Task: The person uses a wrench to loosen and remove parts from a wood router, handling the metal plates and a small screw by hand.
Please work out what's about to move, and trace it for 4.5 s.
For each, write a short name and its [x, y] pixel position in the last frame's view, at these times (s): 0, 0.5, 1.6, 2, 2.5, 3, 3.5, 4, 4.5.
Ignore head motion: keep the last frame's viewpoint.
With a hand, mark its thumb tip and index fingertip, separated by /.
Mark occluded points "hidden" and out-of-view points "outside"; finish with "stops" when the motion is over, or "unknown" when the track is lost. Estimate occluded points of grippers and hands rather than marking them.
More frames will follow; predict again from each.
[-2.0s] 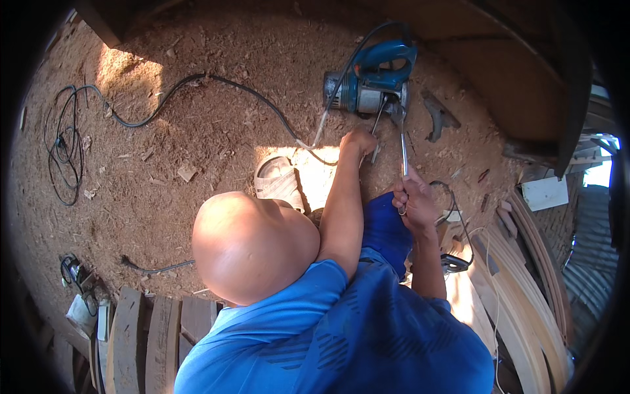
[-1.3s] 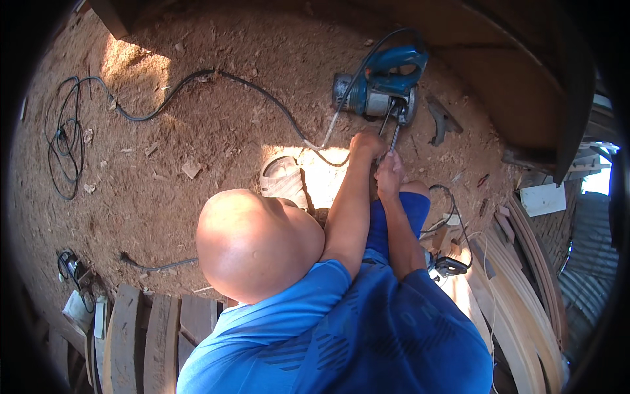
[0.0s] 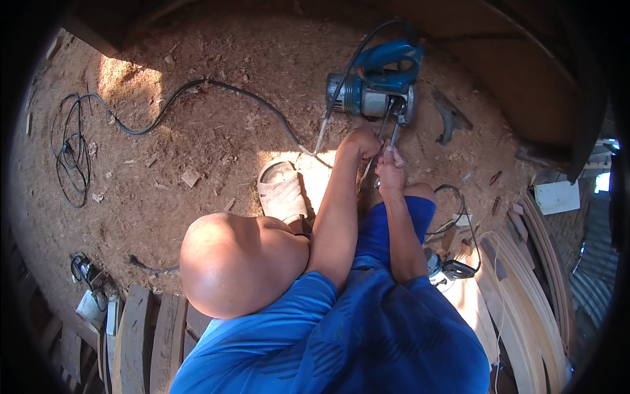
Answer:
slim dull steel wrench: [375, 145] [376, 142] [384, 126] [383, 148] [386, 139] [384, 137] [380, 154] stops
shiny chrome combination wrench: [391, 146] [392, 141] [379, 154] [422, 177] [411, 166] [412, 149] [380, 173] [362, 164] [352, 162]
left hand: [380, 143]/[381, 147] [384, 147]/[371, 139] [388, 108]/[391, 114] [390, 141]/[392, 145] [388, 143]/[386, 135] [386, 141]/[384, 131] [391, 119]/[387, 105] [375, 109]/[379, 96] [378, 106]/[373, 83]
right hand: [388, 146]/[381, 140] [388, 142]/[380, 138] [370, 157]/[368, 158] [420, 189]/[423, 171] [418, 177]/[408, 154] [405, 144]/[409, 150] [378, 185]/[380, 181] [352, 188]/[350, 185] [341, 186]/[339, 184]

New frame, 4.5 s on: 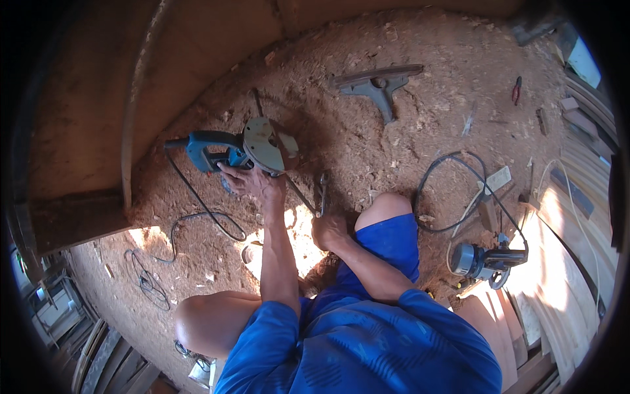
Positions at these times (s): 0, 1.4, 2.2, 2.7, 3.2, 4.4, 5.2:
slim dull steel wrench: [301, 196] [312, 174] [310, 183] [315, 175] [313, 180] [304, 192] [285, 207]
shiny chrome combination wrench: [322, 203] [298, 221] [246, 212] [248, 188] [277, 203] [277, 203] [274, 210]
left hand: [276, 159]/[250, 151] [322, 189]/[323, 178] [321, 194]/[325, 180] [327, 191]/[324, 173] [324, 192]/[321, 174] [314, 203]/[318, 189] [290, 207]/[301, 192]
right hand: [319, 231]/[320, 229] [307, 243]/[299, 229] [238, 215]/[243, 204] [238, 191]/[251, 186] [269, 204]/[273, 199] [268, 201]/[270, 196] [273, 208]/[267, 199]

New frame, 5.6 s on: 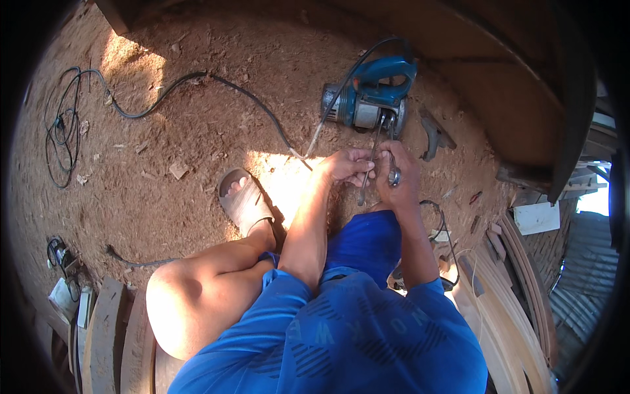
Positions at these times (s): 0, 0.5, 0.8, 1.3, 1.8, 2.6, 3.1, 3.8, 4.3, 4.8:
shiny chrome combination wrench: [392, 158] [395, 155] [392, 142] [393, 150] [393, 145] [392, 141] [376, 151] [370, 154] stops
left hand: [372, 163]/[378, 161] [370, 163]/[377, 157] [370, 155]/[376, 152] [377, 166]/[381, 152] [373, 157]/[375, 141] [371, 156]/[371, 139] [372, 154]/[379, 143] [376, 142]/[375, 148] [375, 143]/[367, 154] [363, 152]/[363, 160]
right hand: [384, 156]/[383, 149] [391, 152]/[387, 147] [389, 144]/[386, 134] [389, 150]/[387, 143] [386, 151]/[385, 137] [390, 139]/[385, 132] [380, 151]/[373, 137] [366, 151]/[368, 143] [361, 161]/[363, 162] [361, 162]/[359, 168]

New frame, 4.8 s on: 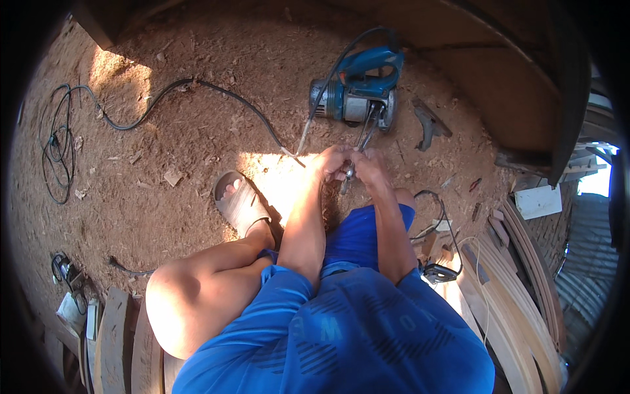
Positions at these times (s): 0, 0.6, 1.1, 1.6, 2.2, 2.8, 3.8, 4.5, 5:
slim dull steel wrench: [356, 150] [353, 149] [359, 141] [355, 143] [357, 149] [346, 165] [346, 165] [360, 140] [360, 142]
shiny chrome combination wrench: [362, 147] [367, 149] [363, 148] [357, 170] [394, 180] [376, 171] [342, 189] stops
left hand: [356, 146]/[357, 153] [359, 153]/[355, 159] [369, 127]/[361, 137] [369, 129]/[360, 137] [364, 152]/[358, 152] [365, 113]/[361, 107] [359, 114]/[355, 98] [366, 146]/[353, 138] [362, 146]/[359, 139]
right hand: [354, 155]/[353, 162] [360, 163]/[359, 155] [352, 145]/[348, 145] [349, 186]/[345, 184] [399, 182]/[392, 160] [377, 185]/[377, 173] [373, 102]/[370, 106] [387, 102]/[387, 104] [392, 104]/[391, 106]

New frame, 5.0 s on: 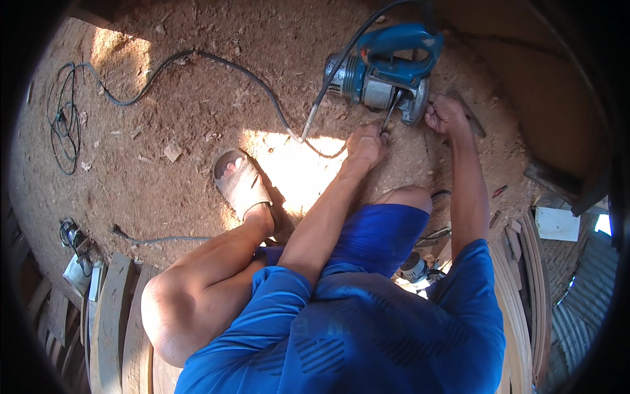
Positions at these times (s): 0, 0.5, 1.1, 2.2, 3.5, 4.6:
slim dull steel wrench: [382, 131] [382, 138] [380, 137] [381, 144] [376, 128] [378, 132]
shiny chrome combination wrench: [355, 179] [355, 179] [355, 179] [355, 179] [390, 171] [392, 139]
left hand: [383, 136]/[381, 127] [385, 137]/[383, 129] [386, 136]/[380, 128] [389, 138]/[388, 135] [378, 125]/[381, 112] [383, 130]/[384, 112]
right hand: [424, 93]/[423, 96] [420, 92]/[422, 94] [421, 89]/[422, 93] [421, 94]/[420, 101] [388, 173]/[387, 162] [390, 136]/[389, 125]

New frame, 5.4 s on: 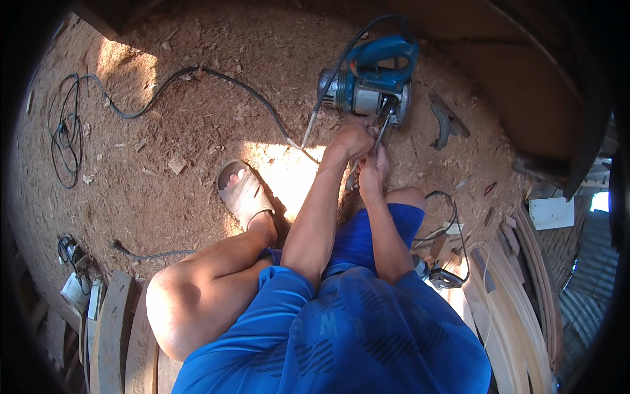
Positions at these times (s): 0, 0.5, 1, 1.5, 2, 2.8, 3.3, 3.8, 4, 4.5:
shiny chrome combination wrench: [378, 144] [381, 145] [382, 148] [383, 145] [381, 146] [379, 145] [377, 168] [415, 165] [417, 162] [394, 138]
left hand: [373, 130]/[376, 121] [370, 140]/[371, 123] [368, 139]/[366, 125] [378, 133]/[381, 132] [380, 130]/[379, 121] [369, 138]/[371, 120] [374, 137]/[376, 120] [375, 133]/[378, 130] [380, 118]/[381, 122] [384, 116]/[383, 124]
right hand: [372, 146]/[369, 136] [377, 147]/[373, 138] [380, 150]/[372, 145] [378, 147]/[371, 142] [379, 146]/[373, 142] [377, 144]/[370, 138] [372, 172]/[368, 165] [416, 179]/[411, 173] [407, 156]/[408, 165] [383, 137]/[387, 137]

